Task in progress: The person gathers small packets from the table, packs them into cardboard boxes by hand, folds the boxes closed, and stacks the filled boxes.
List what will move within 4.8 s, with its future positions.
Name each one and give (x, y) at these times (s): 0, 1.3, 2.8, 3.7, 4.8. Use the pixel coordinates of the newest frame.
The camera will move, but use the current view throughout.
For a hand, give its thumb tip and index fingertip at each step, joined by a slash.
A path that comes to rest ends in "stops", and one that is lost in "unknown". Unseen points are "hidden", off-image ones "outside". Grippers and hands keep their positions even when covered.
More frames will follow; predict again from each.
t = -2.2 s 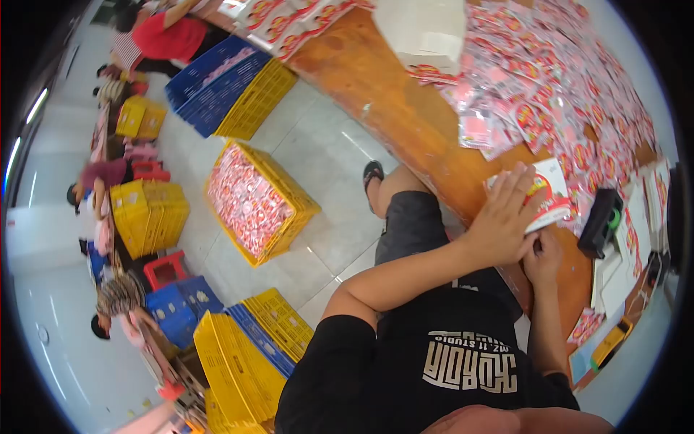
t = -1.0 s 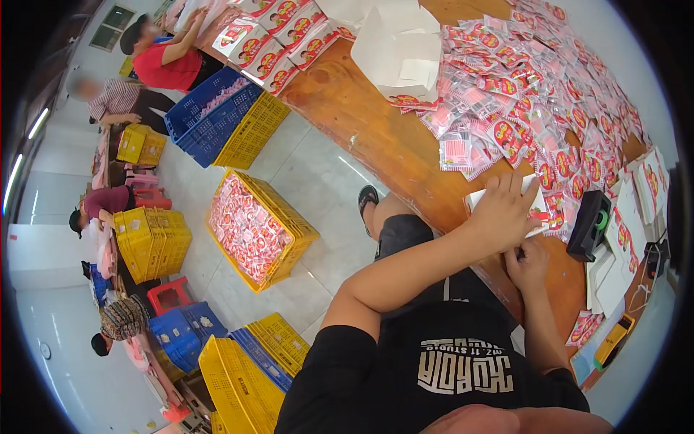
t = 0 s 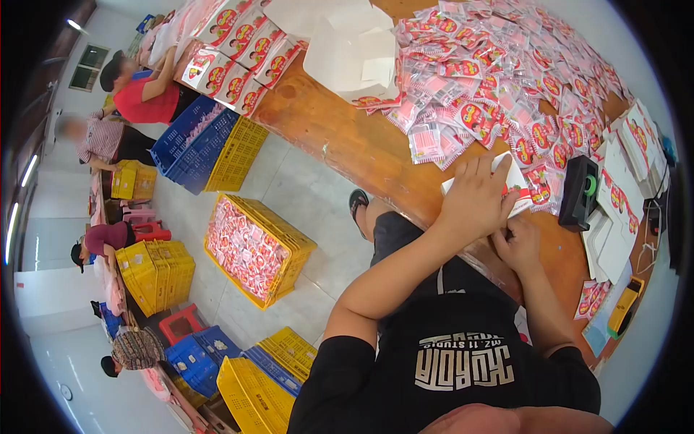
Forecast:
closed red and white cardboard box: (490, 190) (473, 198) (228, 67) (185, 64) (185, 64)
left hand: (514, 195)/(505, 160) (485, 231)/(486, 166) (244, 77)/(217, 48) (316, 76)/(289, 42) (427, 156)/(382, 112)
right hand: (493, 228)/(501, 231) (493, 230)/(500, 232) (495, 225)/(503, 232) (493, 222)/(501, 227) (426, 104)/(438, 69)

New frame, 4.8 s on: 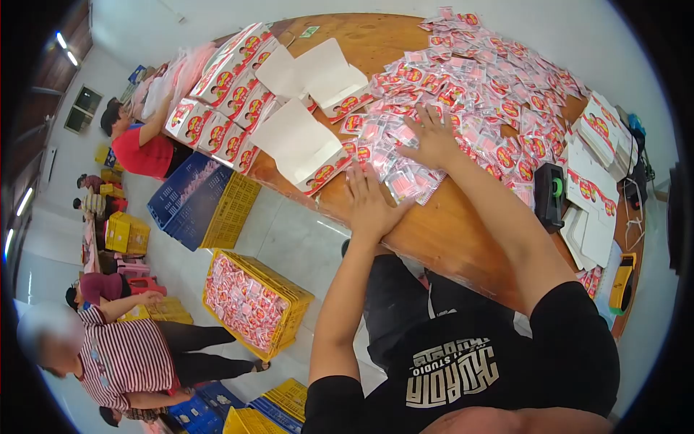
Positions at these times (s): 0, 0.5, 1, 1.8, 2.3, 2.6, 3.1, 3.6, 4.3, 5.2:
bunch of pink and red packets: hidden hidden hidden hidden hidden hidden hidden (418, 215) (437, 227) (442, 233)
left hand: (407, 196)/(364, 162) (394, 185)/(373, 164) (397, 188)/(373, 166) (402, 189)/(370, 163) (392, 189)/(372, 168) (392, 194)/(384, 184) (387, 186)/(381, 175) (417, 217)/(411, 207) (442, 240)/(436, 224) (442, 240)/(433, 217)
right hand: (401, 150)/(409, 116) (439, 180)/(429, 150) (388, 252)/(379, 225) outside outside (369, 330)/(347, 325) (426, 181)/(435, 147) (462, 160)/(455, 153) (466, 214)/(454, 193) (455, 236)/(462, 226)

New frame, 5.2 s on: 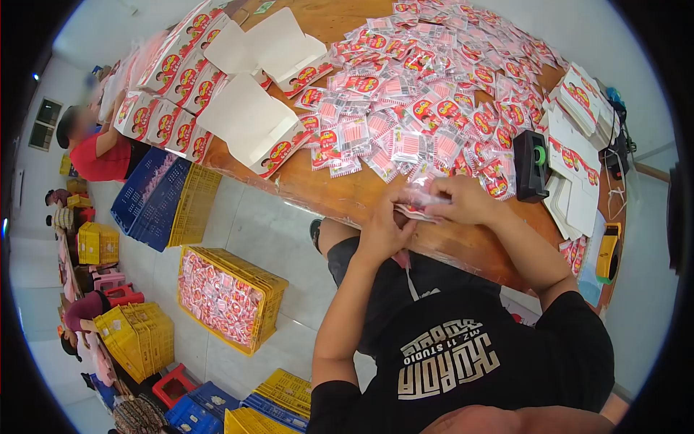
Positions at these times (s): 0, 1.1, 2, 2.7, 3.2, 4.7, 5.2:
open white cardboard box: (255, 128) (255, 128) (255, 128) (255, 128) (255, 128) (282, 124) (281, 130)
bunch of pink and red packets: (419, 208) (420, 215) (422, 211) (424, 212) (424, 207) (302, 124) hidden
left hand: (419, 216)/(407, 191) (417, 227)/(402, 183) (417, 220)/(407, 194) (421, 225)/(397, 173) (419, 219)/(398, 173) (329, 167)/(267, 160) (324, 169)/(254, 163)
right hand: (432, 210)/(439, 199) (430, 218)/(420, 201) (421, 199)/(419, 186) (428, 128)/(439, 111) (435, 184)/(422, 173) (315, 149)/(317, 135) (286, 143)/(281, 122)

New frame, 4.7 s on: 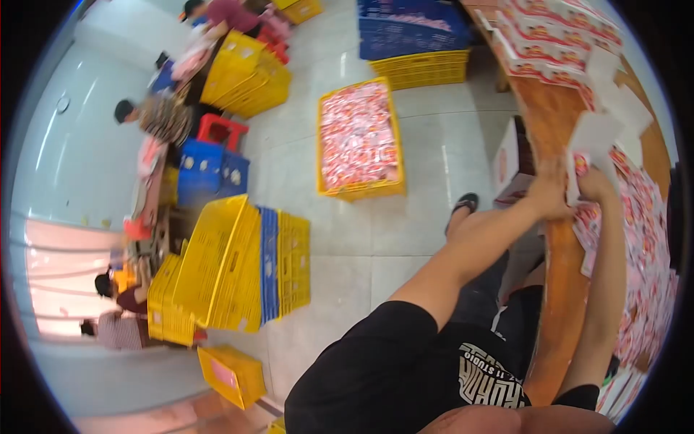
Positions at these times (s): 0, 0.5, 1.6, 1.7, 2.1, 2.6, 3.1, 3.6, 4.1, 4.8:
bunch of pink and red packets: hidden hidden hidden hidden (571, 262) (570, 314) (573, 317) (570, 320) (569, 324) (573, 320)
left hand: (572, 213)/(558, 152) (573, 212)/(560, 145) (574, 267)/(594, 234) (576, 290)/(598, 270) (566, 268)/(571, 262) (566, 316)/(578, 298) (566, 318)/(573, 312) (561, 319)/(581, 301) (561, 323)/(572, 317) (565, 323)/(583, 305)
right hand: (572, 188)/(579, 183) (584, 170)/(593, 157) (577, 301)/(595, 288) (584, 302)/(602, 292) (583, 321)/(594, 314) (593, 315)/(594, 309) (623, 287)/(620, 286) (595, 313)/(594, 311) (586, 295)/(594, 283) (606, 312)/(632, 306)

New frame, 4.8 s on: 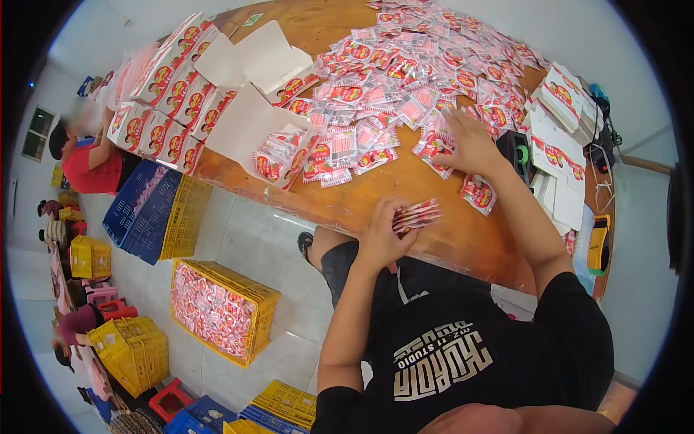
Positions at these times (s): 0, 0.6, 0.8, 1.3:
right hand: (437, 155)/(446, 112) (464, 111)/(469, 106) (471, 114)/(478, 106) (461, 116)/(461, 101)

